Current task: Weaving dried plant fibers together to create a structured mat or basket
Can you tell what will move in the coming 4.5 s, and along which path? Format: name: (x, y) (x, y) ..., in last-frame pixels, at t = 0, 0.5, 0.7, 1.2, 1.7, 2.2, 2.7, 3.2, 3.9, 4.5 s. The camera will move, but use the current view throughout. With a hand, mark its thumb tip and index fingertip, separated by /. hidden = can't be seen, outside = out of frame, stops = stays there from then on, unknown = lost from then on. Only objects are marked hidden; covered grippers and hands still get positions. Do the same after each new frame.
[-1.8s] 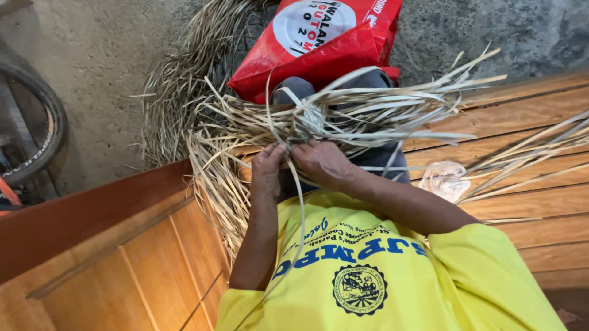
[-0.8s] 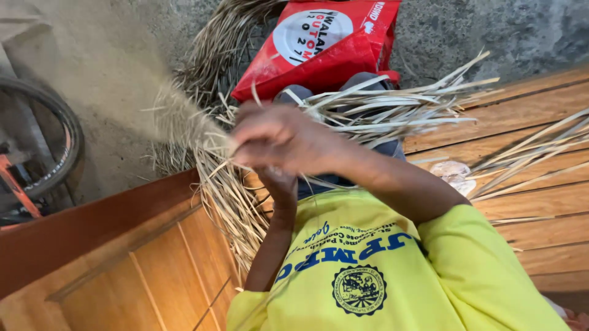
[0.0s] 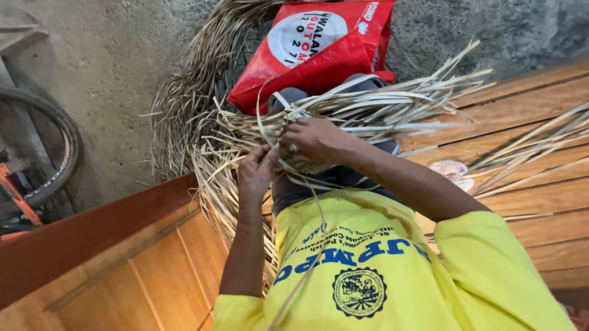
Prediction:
partly woven straw piece with loose ends: (299, 124) (301, 144) (298, 130) (301, 129) (295, 131) (291, 129) (298, 130) (298, 134) (299, 140) (299, 134)
left hand: (278, 153)/(275, 150) (276, 157)/(276, 152) (274, 157)/(272, 152) (279, 154)/(277, 147) (279, 155)/(280, 149) (279, 157)/(281, 154) (281, 157)/(284, 154) (283, 160)/(283, 161) (284, 154)/(280, 154) (284, 154)/(277, 148)
right hand: (296, 150)/(286, 142) (279, 117)/(266, 98) (277, 166)/(274, 150) (292, 162)/(286, 159) (285, 151)/(276, 148) (287, 153)/(295, 145) (286, 155)/(280, 158) (289, 150)/(300, 149) (298, 176)/(304, 172) (275, 159)/(280, 157)

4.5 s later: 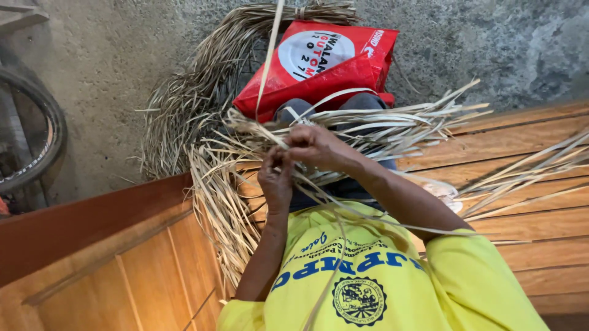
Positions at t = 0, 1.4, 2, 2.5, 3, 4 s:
partly woven straw piece with loose ends: (308, 138) (303, 140) (305, 152) (301, 140) (299, 140) (300, 149)
left hand: (289, 156)/(283, 149) (285, 165)/(286, 163) (284, 165)/(284, 164) (281, 164)/(283, 162) (285, 162)/(287, 159) (281, 161)/(281, 155)
right hand: (284, 160)/(290, 158) (290, 173)/(297, 159) (341, 40)/(310, 69) (286, 165)/(284, 163) (295, 165)/(279, 162) (298, 106)/(298, 108)

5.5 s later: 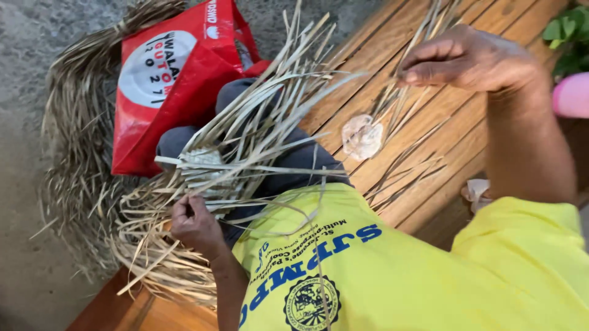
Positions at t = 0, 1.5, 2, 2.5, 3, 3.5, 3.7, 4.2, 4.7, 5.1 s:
partly woven straw piece with loose ends: (207, 173) (199, 173) (193, 176) (187, 176) (183, 175) (178, 189) (202, 179) (186, 174) (179, 181) (185, 186)
long dried leaf strip: hidden hidden (286, 218) (183, 173) (180, 206) hidden hidden hidden hidden hidden
left hand: (192, 197)/(192, 196) (186, 201)/(183, 195) (191, 195)/(181, 195) (192, 196)/(185, 196) (189, 202)/(185, 203) (178, 197)/(158, 192) (189, 198)/(170, 189) (175, 200)/(155, 202) (174, 198)/(180, 198) (179, 203)/(184, 203)
right hand: (413, 85)/(401, 81) (427, 114)/(428, 108) (215, 241)/(221, 221) (185, 217)/(171, 207) (194, 201)/(180, 201) (163, 205)/(170, 197) (71, 241)/(95, 241) (195, 189)/(197, 182) (180, 213)/(194, 206) (187, 196)/(176, 192)

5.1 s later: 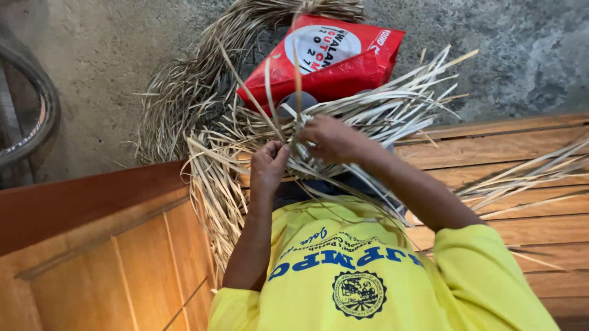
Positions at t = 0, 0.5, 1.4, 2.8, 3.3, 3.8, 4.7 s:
right hand: (306, 149)/(301, 140) (289, 146)/(291, 143) (294, 149)/(293, 149) (289, 148)/(282, 141) (297, 150)/(287, 142) (286, 145)/(281, 141) (294, 153)/(285, 150)

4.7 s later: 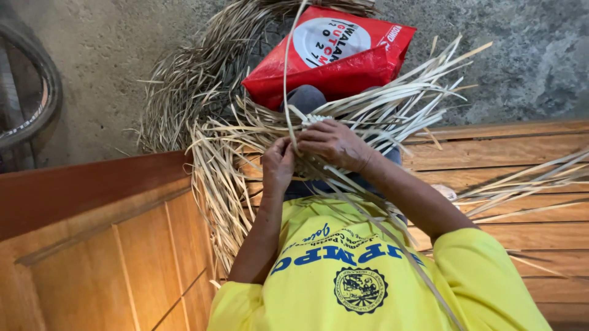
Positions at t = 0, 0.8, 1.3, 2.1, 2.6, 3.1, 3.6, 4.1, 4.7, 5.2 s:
partly woven straw piece with loose ends: (311, 133) (316, 136) (314, 142) (311, 138) (312, 141) (314, 142) (315, 143) (310, 145) (309, 145) (313, 147)
left hand: (297, 145)/(299, 140) (296, 142)/(297, 147) (301, 138)/(303, 141) (302, 141)/(300, 137) (302, 143)/(299, 128) (196, 142)/(169, 142) (296, 145)/(297, 144) (294, 147)/(298, 140) (295, 141)/(300, 138) (303, 146)/(299, 148)
right hand: (304, 148)/(296, 144) (282, 139)/(291, 138) (300, 142)/(315, 139) (305, 144)/(307, 134) (305, 137)/(300, 135) (308, 136)/(298, 132) (313, 139)/(295, 123) (305, 145)/(302, 143) (299, 138)/(287, 135) (285, 111)/(275, 109)

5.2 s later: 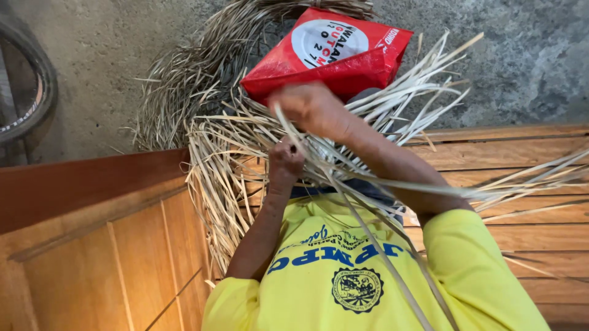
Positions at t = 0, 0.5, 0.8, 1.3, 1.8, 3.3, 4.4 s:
left hand: (304, 146)/(300, 148) (301, 138)/(298, 131) (300, 138)/(297, 134) (304, 139)/(296, 130) (300, 143)/(299, 141) (302, 144)/(301, 143) (309, 133)/(307, 138)
right hand: (289, 110)/(279, 108) (306, 132)/(306, 128) (304, 132)/(304, 131) (307, 140)/(301, 140) (313, 139)/(295, 123) (301, 168)/(312, 128) (315, 179)/(312, 125)

